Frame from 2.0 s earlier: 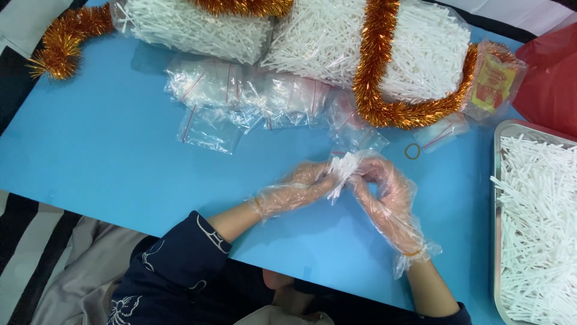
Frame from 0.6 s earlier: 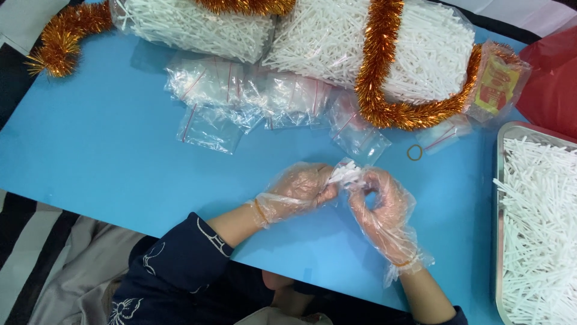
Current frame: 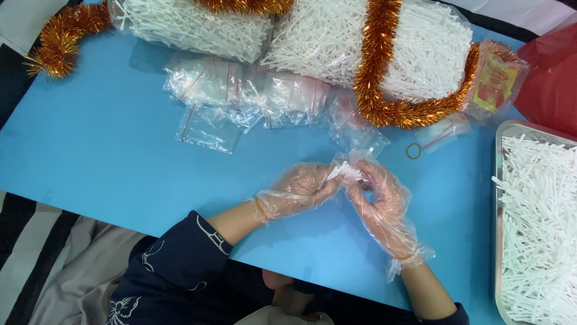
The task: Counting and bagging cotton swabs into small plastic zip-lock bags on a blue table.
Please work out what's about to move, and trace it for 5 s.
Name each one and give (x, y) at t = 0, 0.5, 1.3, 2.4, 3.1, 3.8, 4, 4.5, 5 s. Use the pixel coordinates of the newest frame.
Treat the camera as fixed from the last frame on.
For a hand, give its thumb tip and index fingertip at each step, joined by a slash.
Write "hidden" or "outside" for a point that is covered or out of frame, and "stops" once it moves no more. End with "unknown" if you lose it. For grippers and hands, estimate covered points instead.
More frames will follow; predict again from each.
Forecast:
small zip-lock bag of cotton swabs: (345, 173) (341, 182) (341, 178) (344, 180) (340, 187) (343, 194) (343, 194) (337, 185) (337, 181)
left hand: (349, 178)/(343, 178) (359, 179)/(343, 187) (365, 182)/(350, 187) (354, 189)/(350, 188) (343, 188)/(335, 193) (345, 197)/(327, 208) (346, 196)/(324, 206) (354, 197)/(347, 198) (349, 189)/(338, 193)
right hand: (346, 176)/(356, 163) (336, 185)/(341, 168) (345, 185)/(354, 170) (356, 178)/(360, 175) (344, 185)/(347, 175) (347, 181)/(349, 174) (348, 180)/(349, 172) (360, 184)/(362, 181) (361, 182)/(364, 175)

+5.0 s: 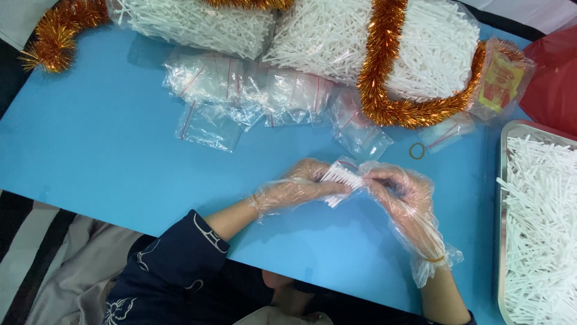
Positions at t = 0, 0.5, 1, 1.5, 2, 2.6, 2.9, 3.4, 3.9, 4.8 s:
small zip-lock bag of cotton swabs: (340, 182) (339, 190) (338, 203) (334, 196) (335, 202) (306, 213) (295, 212) (220, 184) (131, 128) (123, 103)
left hand: (353, 191)/(341, 194) (356, 176)/(357, 175) (347, 183)/(353, 183) (340, 161)/(335, 187) (342, 177)/(327, 195) (324, 197)/(305, 205) (301, 220)/(283, 221) (205, 185)/(216, 176) (103, 136)/(108, 121) (114, 131)/(89, 108)
right hand: (364, 183)/(367, 176) (361, 181)/(368, 174) (352, 183)/(359, 174) (363, 179)/(372, 173) (361, 183)/(368, 172) (319, 204)/(324, 200) (300, 207)/(300, 200) (217, 192)/(205, 185) (143, 128)/(124, 125) (148, 109)/(128, 96)

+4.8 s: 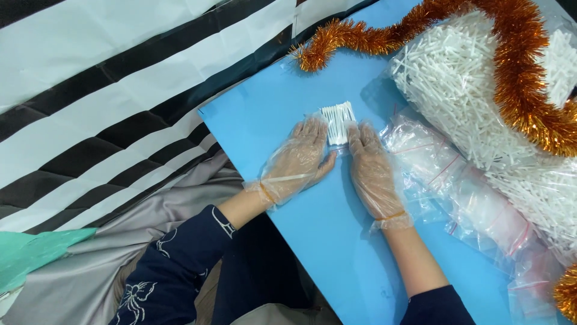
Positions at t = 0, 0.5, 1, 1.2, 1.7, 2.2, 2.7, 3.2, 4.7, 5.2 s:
left hand: (334, 157)/(326, 124) (343, 187)/(334, 143) (362, 286)/(359, 238) outside/(398, 281) outside outside outside outside outside outside
right hand: (359, 147)/(352, 127) (361, 172)/(348, 137) (356, 273)/(352, 249) (394, 305)/(400, 285) outside outside outside outside outside outside

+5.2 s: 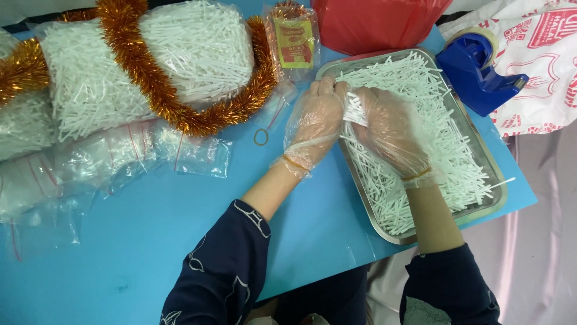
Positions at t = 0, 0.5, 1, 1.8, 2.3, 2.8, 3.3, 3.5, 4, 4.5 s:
handful of loose cotton swabs: (354, 109) (313, 129) (273, 152) (263, 159) (261, 158) (251, 160) (245, 160) (248, 161) (235, 165) (213, 166)
left hand: (336, 98)/(340, 93) (295, 120)/(297, 112) (259, 165)/(261, 145) (237, 197)/(221, 160) (256, 183)/(246, 157) (256, 178)/(246, 141) (266, 208)/(247, 143) (255, 214)/(248, 146) (257, 176)/(248, 131) (257, 171)/(232, 129)
right hand: (350, 120)/(352, 97) (313, 135)/(318, 127) (278, 162)/(279, 141) (290, 175)/(278, 134) (281, 171)/(280, 139) (268, 178)/(264, 146) (271, 167)/(269, 144) (282, 160)/(286, 146) (265, 151)/(267, 144) (270, 140)/(268, 131)

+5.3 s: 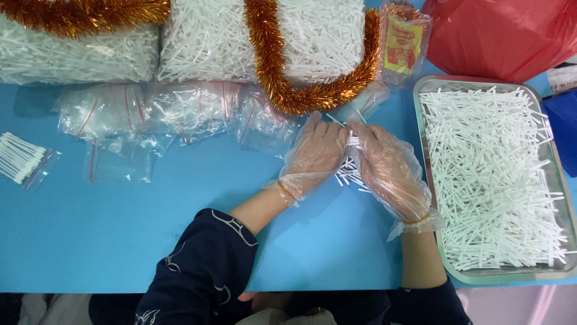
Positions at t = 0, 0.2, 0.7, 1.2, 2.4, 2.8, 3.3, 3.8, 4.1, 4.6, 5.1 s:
small bundle of cotton swabs: (352, 141) (351, 138) (332, 130) (335, 148) (339, 163) (333, 174) (329, 172) (324, 169) (318, 181) (316, 182) (317, 187)
left hand: (352, 142)/(339, 137) (339, 144)/(333, 134) (321, 141)/(310, 137) (329, 157)/(325, 155) (333, 175)/(337, 174) (331, 190)/(335, 191) (332, 188)/(333, 189) (339, 179)/(347, 179) (327, 187)/(345, 194) (326, 179)/(346, 186) (329, 186)/(340, 199)
right hand: (356, 148)/(347, 129) (360, 147)/(354, 128) (356, 155)/(361, 128) (325, 179)/(342, 124) (346, 165)/(340, 132) (319, 180)/(321, 154) (314, 186)/(310, 170) (324, 179)/(316, 157) (329, 173)/(320, 164) (381, 141)/(381, 131) (339, 156)/(326, 137)

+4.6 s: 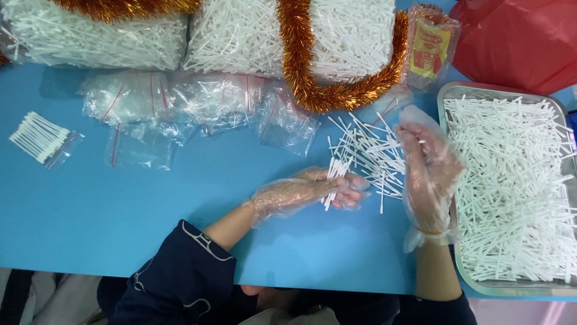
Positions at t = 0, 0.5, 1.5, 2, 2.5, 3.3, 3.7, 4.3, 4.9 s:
small bundle of cotton swabs: (335, 179) (337, 185) (320, 161) (336, 165) (336, 175) (325, 163) (333, 174) stops
left hand: (348, 176)/(365, 185) (350, 184)/(359, 198) (331, 152)/(344, 168) (315, 162)/(331, 173) (324, 185)/(322, 190) (339, 161)/(347, 166) (347, 173)/(352, 187) (348, 180)/(350, 186) (345, 179)/(349, 188)
right hand: (402, 143)/(403, 133) (361, 154)/(350, 135) (338, 179)/(340, 174) (327, 177)/(335, 142) (324, 188)/(331, 170) (351, 194)/(351, 192) (337, 180)/(334, 152) (340, 172)/(342, 143) (343, 169)/(338, 155)

